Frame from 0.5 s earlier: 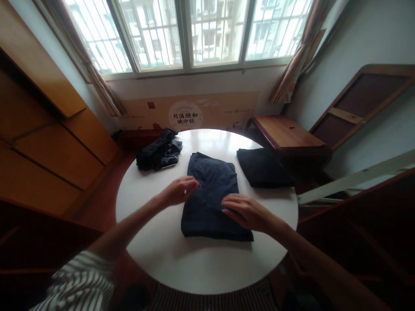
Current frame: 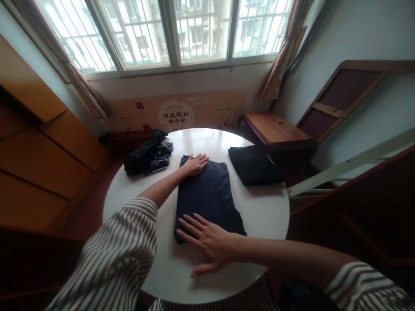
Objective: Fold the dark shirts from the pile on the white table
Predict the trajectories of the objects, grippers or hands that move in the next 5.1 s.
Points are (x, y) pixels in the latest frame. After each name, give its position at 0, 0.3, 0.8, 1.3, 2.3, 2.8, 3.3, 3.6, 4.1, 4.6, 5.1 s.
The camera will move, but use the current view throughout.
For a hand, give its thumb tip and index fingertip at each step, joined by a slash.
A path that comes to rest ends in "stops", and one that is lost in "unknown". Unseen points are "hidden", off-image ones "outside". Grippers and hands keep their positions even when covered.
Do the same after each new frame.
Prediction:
navy blue garment: (207, 197) (207, 197) (207, 197) (207, 197) (208, 199) (208, 192) (210, 214) (209, 215) (208, 194) (208, 197) (207, 199)
left hand: (206, 164)/(209, 159) (206, 163)/(209, 158) (206, 163)/(209, 158) (205, 163)/(209, 158) (193, 180)/(188, 178) (189, 171)/(185, 158) (189, 203)/(195, 190) (188, 198)/(193, 189) (188, 174)/(188, 177) (193, 183)/(187, 180) (193, 199)/(189, 182)
right hand: (194, 275)/(178, 236) (189, 208)/(183, 198) (209, 270)/(192, 246) (203, 195)/(201, 181) (216, 181)/(222, 182) (219, 171)/(220, 165) (227, 202)/(217, 191) (230, 199)/(220, 191) (223, 172)/(223, 175) unknown

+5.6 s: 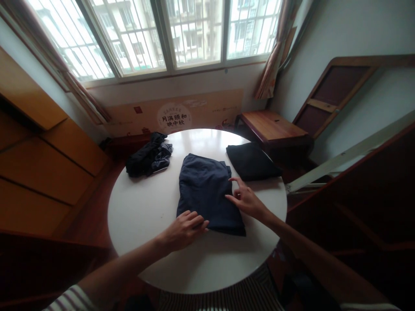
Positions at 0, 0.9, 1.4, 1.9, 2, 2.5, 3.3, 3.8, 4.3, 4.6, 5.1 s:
navy blue garment: (209, 194) (208, 198) (208, 198) (209, 198) (209, 199) (210, 203) (206, 190) (206, 188) stops
left hand: (206, 229)/(209, 224) (231, 253)/(242, 227) (188, 183)/(184, 174) (196, 194)/(194, 172) (194, 194)/(193, 172) (187, 207)/(189, 183) (182, 177)/(187, 173) (178, 190)/(182, 191) (178, 193)/(182, 193) (174, 181)/(185, 180) (176, 188)/(182, 177)
right hand: (226, 195)/(228, 181) (206, 176)/(212, 165) (225, 180)/(232, 172) unknown

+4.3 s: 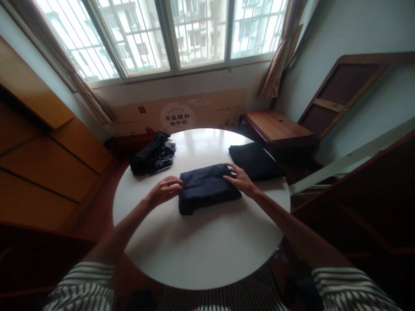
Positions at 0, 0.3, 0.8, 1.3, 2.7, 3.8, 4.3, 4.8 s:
navy blue garment: (209, 187) (209, 188) (210, 185) (209, 186) (208, 186) (206, 187) (206, 189) (205, 177)
left hand: (181, 191)/(185, 192) (177, 180)/(188, 179) (179, 186)/(185, 176) (180, 184)/(185, 178) (179, 182)/(187, 177) (179, 201)/(187, 188) (184, 184)/(183, 181) (187, 172)/(186, 167)
right hand: (223, 177)/(222, 165) (219, 172)/(220, 163) (187, 195)/(183, 180) (196, 206)/(186, 198) (190, 200)/(180, 199) (195, 183)/(194, 174) (210, 173)/(216, 164) (216, 166)/(216, 160)

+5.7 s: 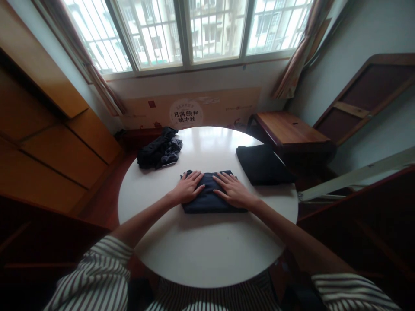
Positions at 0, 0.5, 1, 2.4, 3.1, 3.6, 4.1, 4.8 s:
navy blue garment: (211, 192) (209, 194) (207, 200) (266, 164) stops
left hand: (205, 186)/(206, 175) (212, 183)/(210, 172) (205, 191)/(205, 187) (253, 157)/(248, 159) (271, 184)/(265, 169) (266, 218)/(269, 211) (171, 154)/(160, 148) (174, 158)/(173, 161)
right hand: (216, 192)/(213, 178) (224, 190)/(221, 190) (230, 204)/(242, 219) (269, 158)/(270, 150) (249, 153)/(245, 148) (229, 149)/(230, 144) (212, 180)/(215, 184) (213, 180)/(215, 186)

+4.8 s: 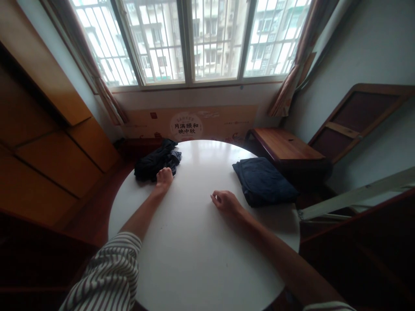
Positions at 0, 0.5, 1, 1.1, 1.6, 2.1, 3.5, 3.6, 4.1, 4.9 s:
dark gray polo shirt with white trim: (171, 162) (199, 196) (203, 199) (200, 204) (197, 197) (206, 215) (205, 207) (205, 208) (199, 185) (199, 181)
left hand: (172, 170)/(171, 173) (211, 180)/(212, 191) (194, 179)/(189, 181) (193, 187)/(189, 181) (192, 163)/(199, 155) (212, 190)/(212, 176) (193, 182)/(189, 173) (196, 186)/(193, 177) (177, 157)/(176, 155) (150, 193)/(167, 187)
right hand: (211, 195)/(214, 202) (208, 198)/(207, 183) (219, 190)/(215, 199) (217, 194)/(214, 202) (211, 199)/(209, 181) (210, 202)/(210, 197) (224, 183)/(236, 164) (217, 190)/(229, 165) (227, 178)/(231, 169) (242, 174)/(237, 172)

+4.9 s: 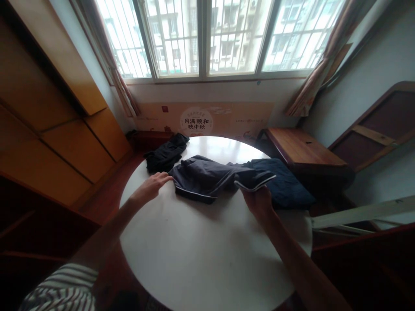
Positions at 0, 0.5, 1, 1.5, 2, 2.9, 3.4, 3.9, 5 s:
dark gray polo shirt with white trim: (207, 178) (211, 177) (204, 176) (202, 176) (210, 172) (206, 186) (202, 214) (204, 208) (205, 210)
left hand: (158, 186)/(175, 181) (182, 186)/(188, 188) (185, 170)/(179, 173) (148, 132)/(151, 128) (183, 166)/(182, 168) (154, 172)/(154, 181) (167, 167)/(167, 169) unknown
right hand: (254, 175)/(249, 172) (261, 170)/(278, 149) (230, 180)/(226, 182) (269, 134)/(256, 119) (224, 174)/(223, 172) (272, 190)/(269, 202) (241, 188)/(249, 196) (220, 156)/(226, 151) (213, 154)/(207, 151)

